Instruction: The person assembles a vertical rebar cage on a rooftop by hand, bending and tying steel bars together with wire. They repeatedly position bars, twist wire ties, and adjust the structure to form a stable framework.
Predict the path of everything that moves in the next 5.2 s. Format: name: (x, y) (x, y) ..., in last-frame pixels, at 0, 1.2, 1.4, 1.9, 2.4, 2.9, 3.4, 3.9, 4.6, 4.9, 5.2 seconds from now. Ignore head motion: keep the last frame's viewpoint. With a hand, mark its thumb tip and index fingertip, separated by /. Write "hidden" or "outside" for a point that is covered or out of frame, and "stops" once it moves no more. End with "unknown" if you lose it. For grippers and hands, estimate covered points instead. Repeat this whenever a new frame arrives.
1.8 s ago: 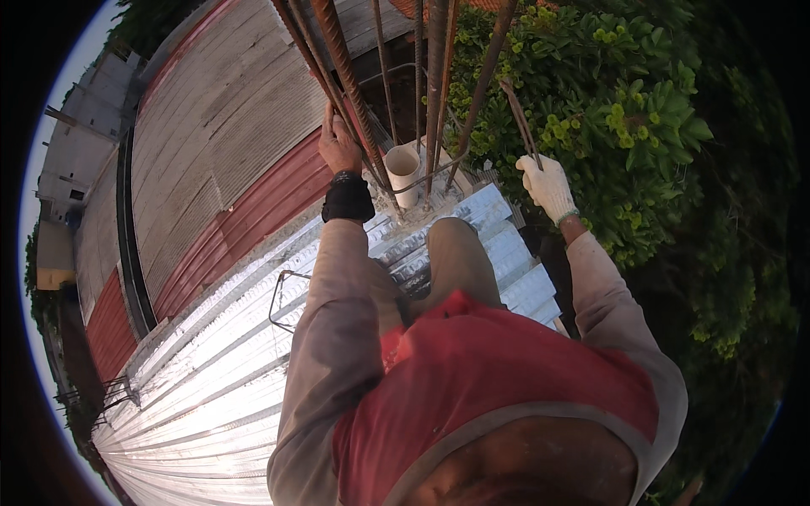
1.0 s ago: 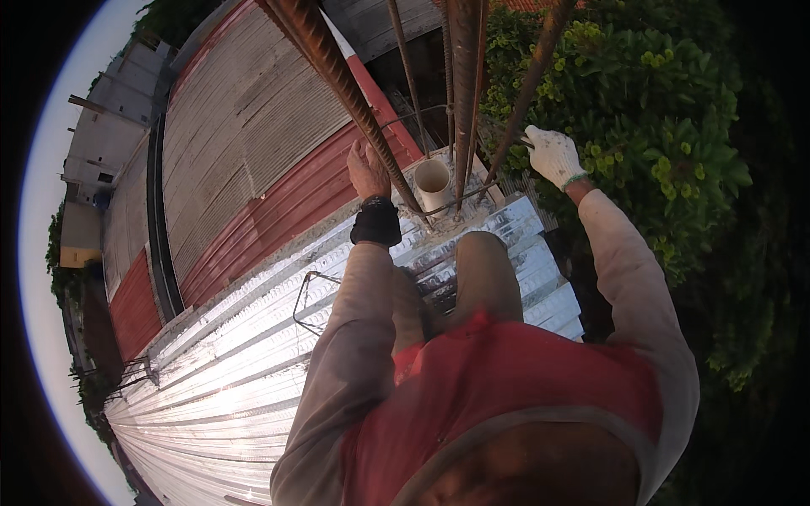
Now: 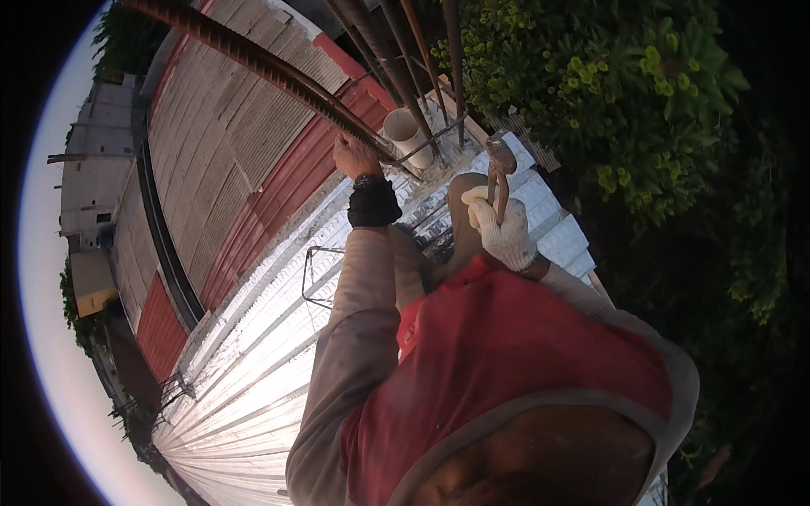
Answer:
rusty steel rebar bending tool: (499, 183) (469, 196) (457, 203) (423, 221) (425, 221) (427, 221) (420, 208) (410, 211) (411, 221) stops
left hand: (344, 125)/(354, 132) (371, 148)/(374, 151) (347, 201)/(350, 199) (384, 287)/(386, 284) (399, 285)/(399, 282) (392, 288)/(389, 289) (375, 278)/(373, 273) (339, 182)/(341, 177) (357, 108)/(348, 105) stops
right hand: (476, 200)/(469, 198) (493, 230)/(496, 240) (484, 231)/(490, 240) (462, 238)/(475, 238) (461, 238)/(475, 240) (461, 241)/(476, 244) (433, 238)/(440, 234) (426, 243)/(433, 237) (439, 41)/(434, 42) (428, 59)/(425, 49) (428, 57)/(430, 57)

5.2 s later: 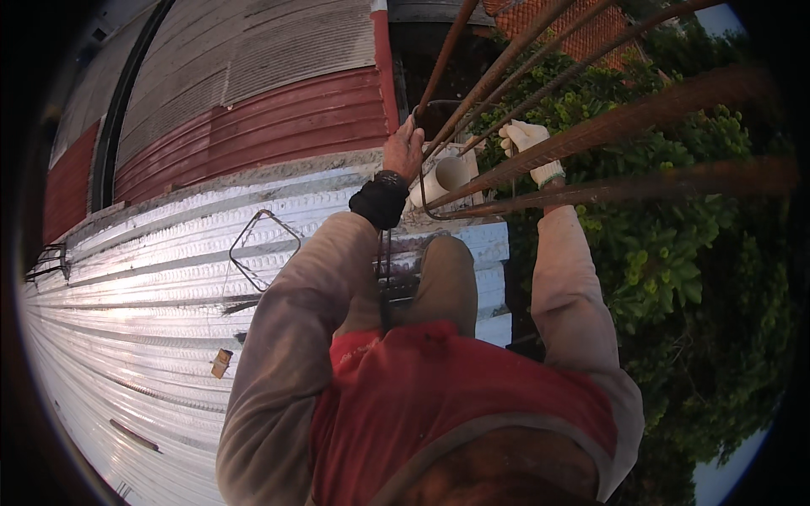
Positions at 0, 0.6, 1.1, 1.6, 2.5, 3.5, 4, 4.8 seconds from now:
square steel rebar stirrup: (463, 158) (459, 162) (467, 161) (474, 168) (501, 160) hidden (269, 342) (186, 329)
left hand: (420, 130)/(414, 113) (415, 138)/(411, 113) (411, 132)/(404, 116) (403, 147)/(405, 152) (434, 151)/(431, 171) unknown
right hand: (505, 132)/(503, 131) (504, 126)/(499, 133) (510, 125)/(504, 134) (511, 160)/(505, 168) (530, 158)/(528, 171) (755, 88)/(733, 70) unknown

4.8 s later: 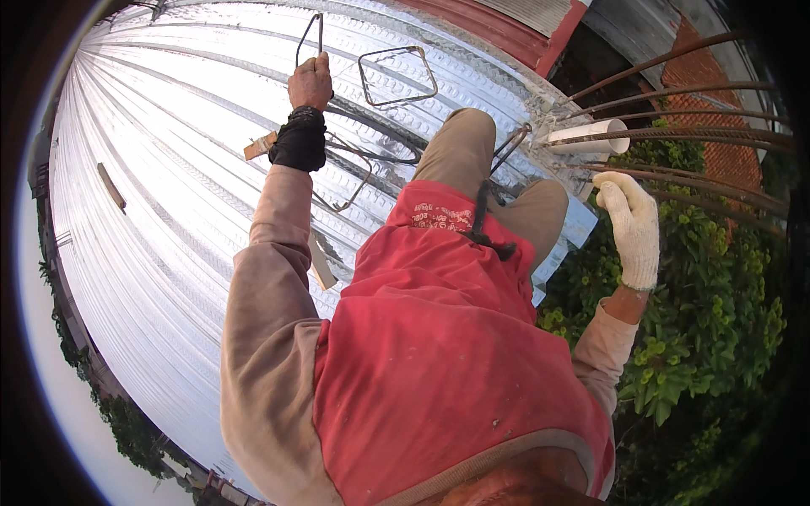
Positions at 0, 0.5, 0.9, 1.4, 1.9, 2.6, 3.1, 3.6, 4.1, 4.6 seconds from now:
square steel rebar stirrup: (310, 44) (315, 109) (325, 124) (327, 125) (327, 125) hidden hidden hidden hidden hidden
square steel rebar stirrup: (397, 76) (397, 76) (397, 76) (395, 63) (384, 53) (658, 91) hidden hidden hidden hidden
left hand: (324, 54)/(322, 70) (294, 120)/(306, 121) (340, 122)/(327, 124) (373, 57)/(374, 61) (294, 56)/(314, 49) outside unknown
right hand: (610, 187)/(602, 182) (563, 193)/(555, 197) (551, 207)/(544, 212) (543, 207)/(540, 209) (532, 165)/(526, 160) (737, 191)/(726, 161) unknown

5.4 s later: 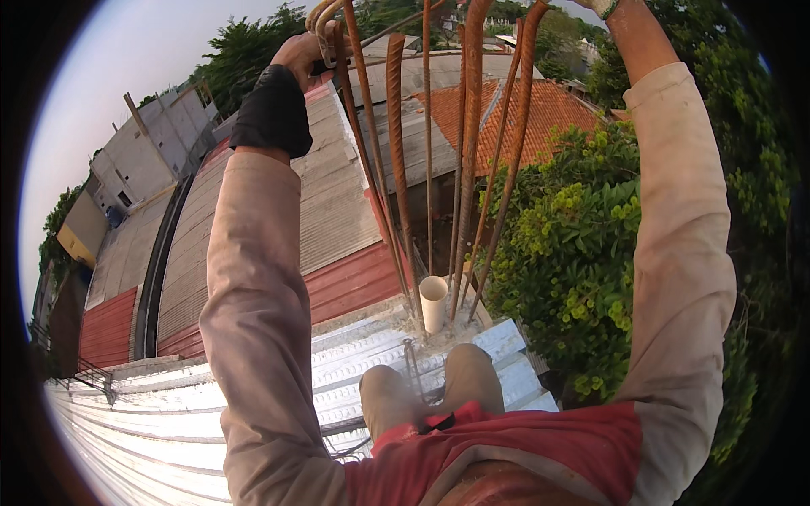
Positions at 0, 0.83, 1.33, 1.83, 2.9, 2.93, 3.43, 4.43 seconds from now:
square steel rebar stirrup: (411, 10) (437, 11) (436, 19) (440, 30) (436, 69) (435, 68) (426, 69) (438, 113)
left hand: (329, 50)/(338, 41) (505, 140)/(498, 135) (495, 133)/(491, 124) (494, 139)/(489, 128) (505, 138)/(498, 129) (504, 139)/(497, 130) (518, 235)/(502, 229) (354, 106)/(348, 78)
right hand: outside outside outside/(539, 12) (539, 13)/(544, 28) (541, 87)/(550, 85) (539, 95)/(547, 89) (539, 91)/(536, 86) (543, 101)/(505, 88)

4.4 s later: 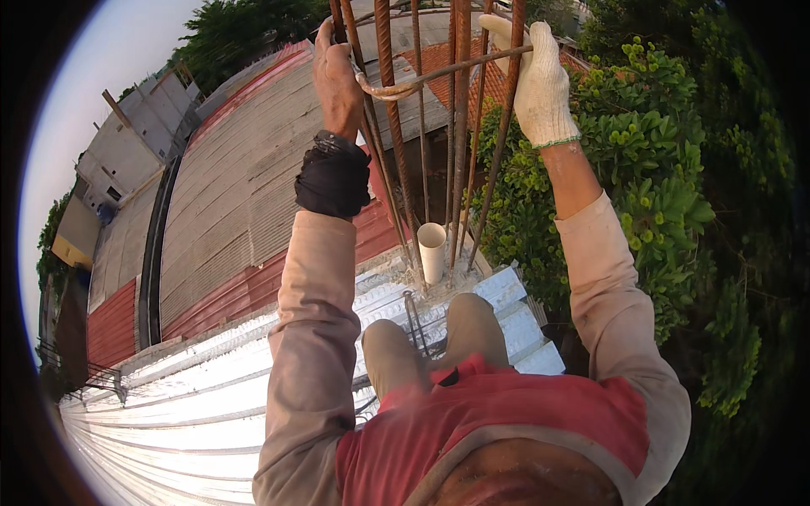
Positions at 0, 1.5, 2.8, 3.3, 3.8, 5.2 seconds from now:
square steel rebar stirrup: (430, 48) (435, 165) (442, 197) (442, 214) (452, 231) (457, 245)
left hand: (342, 47)/(334, 22) (368, 149)/(358, 135) (384, 197)/(376, 178) (390, 215)/(381, 198) (393, 237)/(386, 224) (406, 253)/(397, 241)
right hand: (539, 33)/(499, 23) (476, 122)/(469, 119) (472, 145)/(466, 143) (464, 170)/(459, 173) (460, 196)/(456, 197) (462, 202)/(460, 206)

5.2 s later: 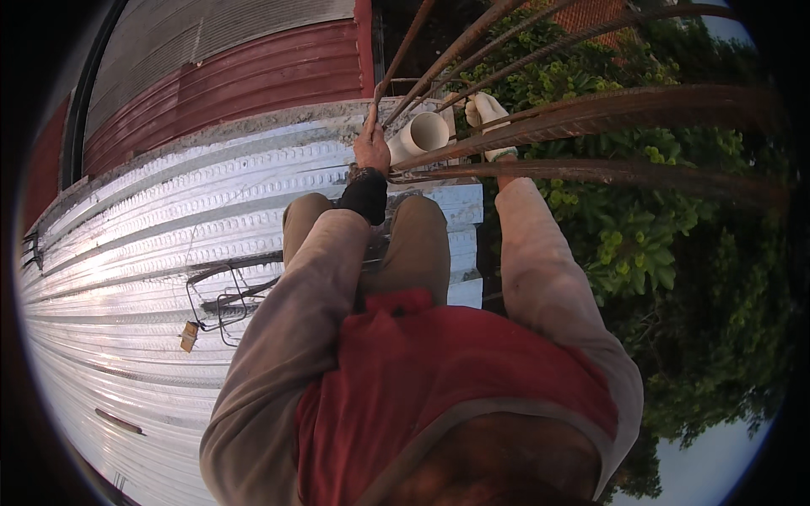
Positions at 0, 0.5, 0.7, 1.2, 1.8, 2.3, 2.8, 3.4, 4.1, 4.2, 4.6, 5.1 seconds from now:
square steel rebar stirrup: (430, 130) (417, 129) (417, 126) (417, 134) (417, 134) (413, 134) (416, 135) (410, 139) stops
left hand: (370, 124)/(365, 104) (373, 128)/(368, 108) (373, 125)/(368, 106) (372, 134)/(366, 116) (374, 133)/(368, 116) (373, 138)/(366, 124) (373, 132)/(367, 120) (245, 204)/(247, 197) (268, 253)/(266, 246) (271, 249)/(269, 242) (271, 253)/(270, 249) (279, 262)/(277, 258)
right hand: (469, 94)/(461, 94) (466, 100)/(459, 104) (466, 100)/(458, 105) (465, 101)/(456, 109) (460, 111)/(456, 117) (462, 106)/(455, 112) (459, 107)/(452, 113) (468, 228)/(464, 235) (447, 247)/(441, 250) (452, 243)/(445, 246) (436, 257)/(436, 257) (440, 252)/(435, 254)

